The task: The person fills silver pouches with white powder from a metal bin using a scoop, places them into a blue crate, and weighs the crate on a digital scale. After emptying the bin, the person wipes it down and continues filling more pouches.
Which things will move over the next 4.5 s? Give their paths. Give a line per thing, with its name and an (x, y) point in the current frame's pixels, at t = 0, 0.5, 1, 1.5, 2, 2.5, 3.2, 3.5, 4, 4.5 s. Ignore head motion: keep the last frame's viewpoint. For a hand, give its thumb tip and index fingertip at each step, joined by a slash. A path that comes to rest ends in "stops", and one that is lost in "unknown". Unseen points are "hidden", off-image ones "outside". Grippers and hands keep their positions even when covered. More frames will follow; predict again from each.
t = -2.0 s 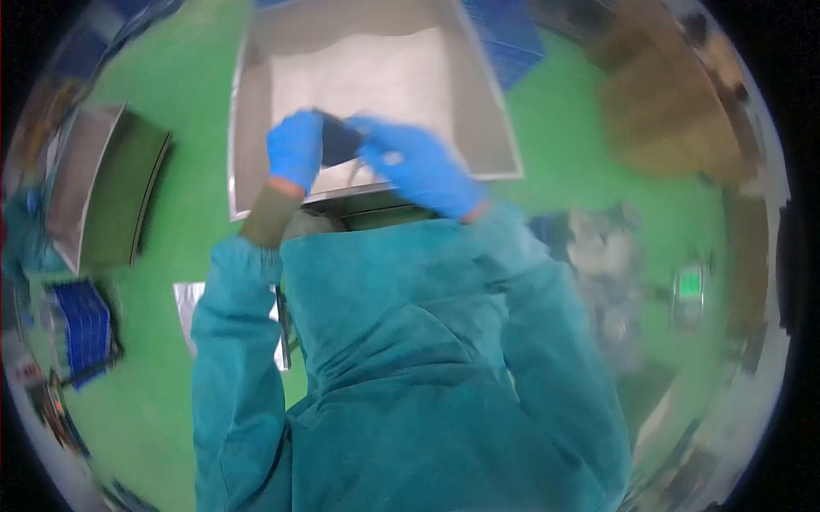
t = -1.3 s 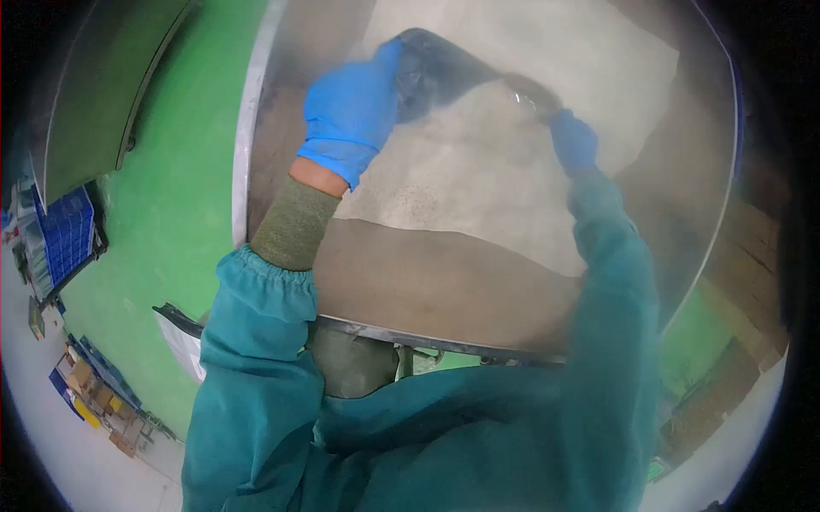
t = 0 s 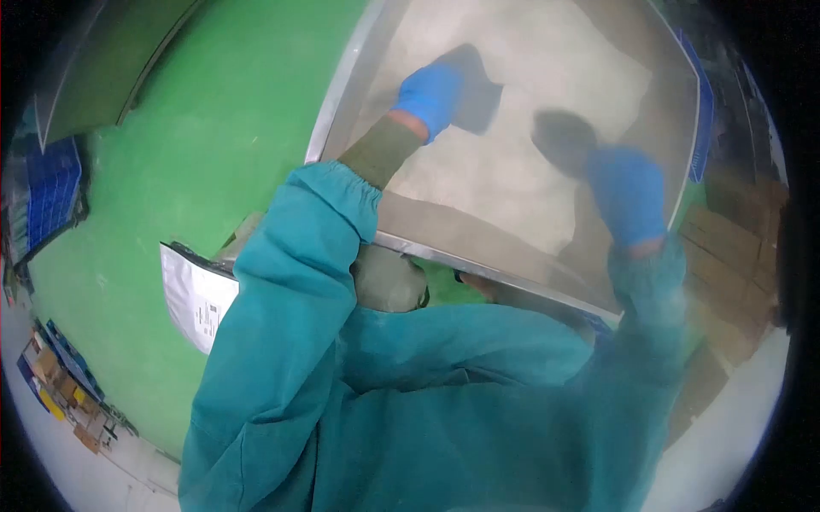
metal scoop: (564, 141) (548, 128) (532, 115) (536, 126) (536, 113) (535, 93) (492, 145) (462, 149) (462, 149) hidden
silver pouch: (469, 92) (494, 96) (479, 98) (475, 78) (480, 75) (474, 81) (477, 81) (472, 72) (508, 307) (595, 509)
left hand: (453, 90)/(453, 88) (464, 85)/(474, 70) (455, 89)/(470, 76) (447, 72)/(455, 62) (453, 74)/(462, 67) (449, 72)/(463, 62) (448, 75)/(456, 68) (438, 69)/(443, 69) (440, 266)/(444, 265) (427, 467)/(482, 420)
right hand: (586, 163)/(585, 168) (432, 176)/(434, 177) (585, 138)/(582, 138) (554, 137)/(558, 141) (416, 174)/(422, 171) (584, 108)/(588, 110) (536, 139)/(538, 139) (507, 81)/(510, 85) (538, 318)/(539, 300) (583, 480)/(587, 473)

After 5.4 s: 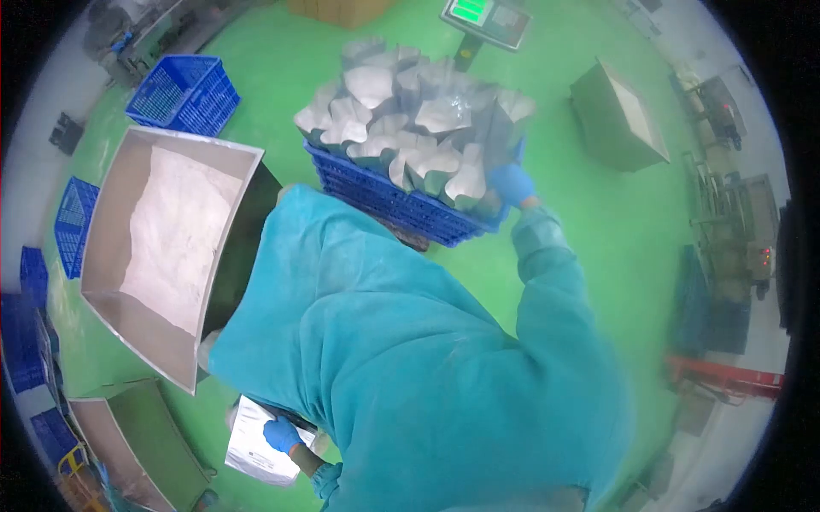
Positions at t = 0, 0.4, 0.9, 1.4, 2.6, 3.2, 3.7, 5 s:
metal scoop: hidden hidden hidden hidden (169, 237) (195, 272) (220, 302) hidden
silver pouch: (493, 195) (498, 188) (504, 181) (504, 181) hidden hidden hidden hidden
silver pouch: (265, 444) (264, 432) (242, 360) (247, 312) (144, 347) (157, 313) (158, 294) (157, 293)
left hand: (277, 416)/(277, 427) (270, 421)/(275, 436) (273, 350)/(274, 372) (289, 313)/(282, 312) (125, 348)/(117, 353) (132, 336)/(125, 337) (155, 309)/(146, 304) (156, 306)/(151, 299)
right hand: (494, 174)/(502, 177) (486, 154)/(485, 163) (277, 332)/(284, 326) (291, 329)/(286, 321) (177, 222)/(180, 219) (175, 275)/(172, 277) (215, 290)/(216, 287) (226, 306)/(230, 304)

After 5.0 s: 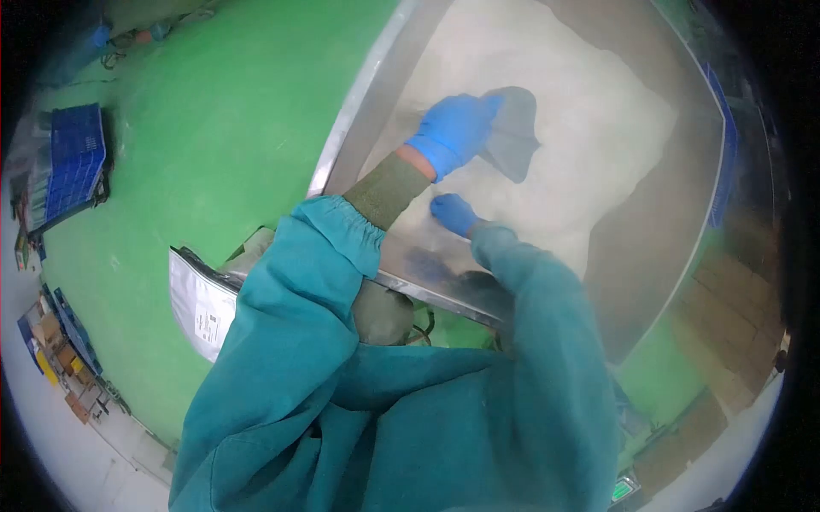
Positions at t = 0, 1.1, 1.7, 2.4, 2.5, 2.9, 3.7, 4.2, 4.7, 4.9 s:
metal scoop: hidden (473, 167) (469, 197) (567, 169) (528, 195) (507, 217) (492, 232) hidden hidden hidden
silver pouch: (510, 132) (488, 102) (490, 121) (486, 119) (488, 122) (488, 123) (484, 135) (482, 287) (537, 491) outside
left hand: (481, 119)/(496, 99) (460, 103)/(474, 86) (460, 115)/(481, 101) (453, 114)/(469, 100) (456, 116)/(472, 102) (459, 121)/(475, 105) (460, 131)/(460, 130) (427, 313)/(431, 309) outside outside
right hand: (436, 209)/(437, 212) (494, 187)/(495, 188) (513, 208)/(513, 217) (595, 182)/(595, 181) (553, 202)/(555, 203) (541, 226)/(547, 232) (511, 155)/(524, 148) (525, 320)/(523, 311) (529, 500)/(544, 489) outside

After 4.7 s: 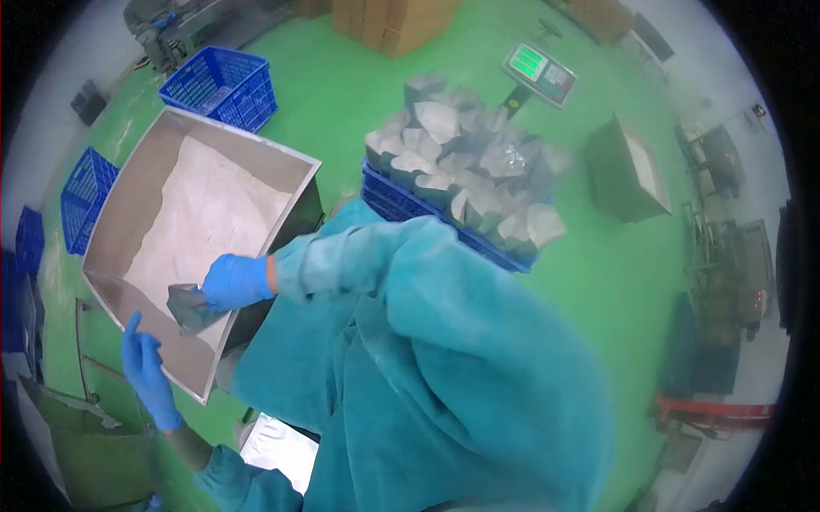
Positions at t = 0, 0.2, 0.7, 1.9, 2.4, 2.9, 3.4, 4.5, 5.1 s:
metal scoop: hidden hidden hidden hidden hidden hidden hidden (250, 290) (185, 155)
silver pouch: (192, 308) (295, 179) (574, 172) (546, 193) (546, 193) (546, 193) (546, 193) hidden hidden
silver pouch: (279, 453) (279, 453) (279, 453) (279, 453) (261, 459) (277, 390) (282, 364) (136, 309) (143, 329)
left hand: (150, 337)/(146, 318) (180, 357)/(174, 340) (208, 342)/(207, 329) (269, 400)/(269, 403) (282, 443)/(287, 449) (300, 364)/(297, 375) (274, 354)/(261, 364) (136, 329)/(129, 328) (136, 344)/(130, 345)
right hand: (214, 304)/(207, 296) (331, 190)/(313, 163) (589, 155)/(589, 148) (371, 278)/(362, 263) (366, 300)/(364, 296) (297, 371)/(306, 357) (303, 334)/(311, 334) (243, 271)/(250, 260) (197, 151)/(200, 149)

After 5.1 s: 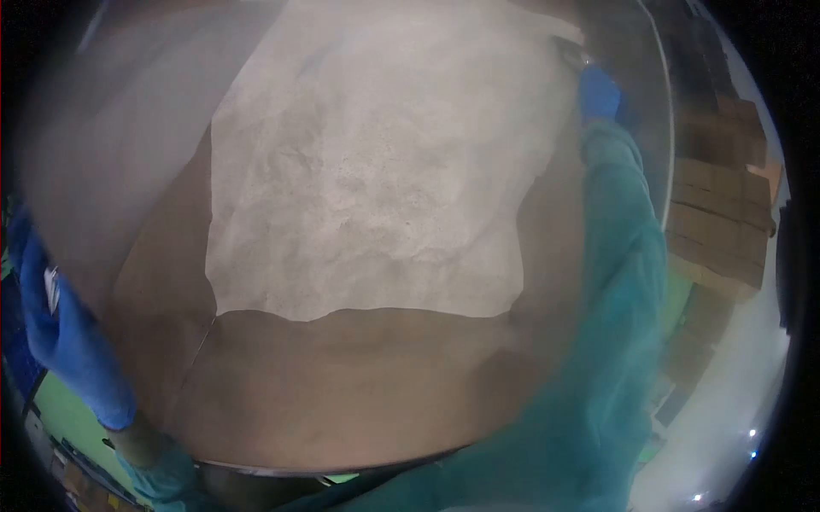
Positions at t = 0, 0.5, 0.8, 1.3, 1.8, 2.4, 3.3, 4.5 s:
metal scoop: (570, 54) (483, 156) (437, 146) (416, 66) (304, 272) (326, 146) (353, 277) hidden
silver pouch: (115, 166) (159, 185) (194, 178) (218, 187) (266, 212) (234, 223) (273, 240) (250, 255)
left hand: (54, 274)/(37, 239) (84, 242)/(69, 201) (118, 246)/(100, 209) (137, 243)/(123, 199) (215, 232)/(209, 203) (227, 237)/(232, 210) (229, 237)/(242, 188) (221, 247)/(236, 211)
right hand: (579, 78)/(580, 82) (496, 183)/(496, 182) (490, 168)/(486, 157) (427, 96)/(431, 93) (317, 291)/(318, 287) (317, 224)/(347, 195) (388, 304)/(393, 294) (297, 289)/(303, 285)

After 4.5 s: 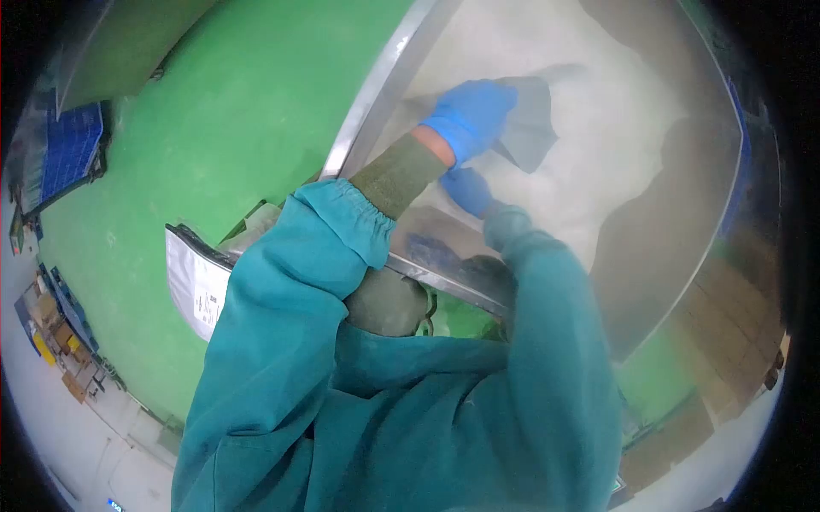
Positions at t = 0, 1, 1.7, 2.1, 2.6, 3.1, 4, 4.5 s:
metal scoop: hidden (601, 192) (541, 197) stops
silver pouch: (525, 122) (525, 123) (533, 237) (519, 425) outside (583, 487) outside hidden
left hand: (495, 108)/(507, 98) (490, 112)/(503, 106) (444, 258)/(442, 253) (526, 458)/(535, 446) (457, 492)/(502, 482) (501, 474)/(533, 455) (557, 496)/(563, 477) (391, 199)/(337, 141)
right hand: (448, 183)/(450, 184) (628, 221)/(630, 225) (552, 300)/(553, 295) (533, 401)/(541, 387) outside (600, 500)/(603, 498) (542, 508)/(562, 502) (568, 419)/(571, 405)

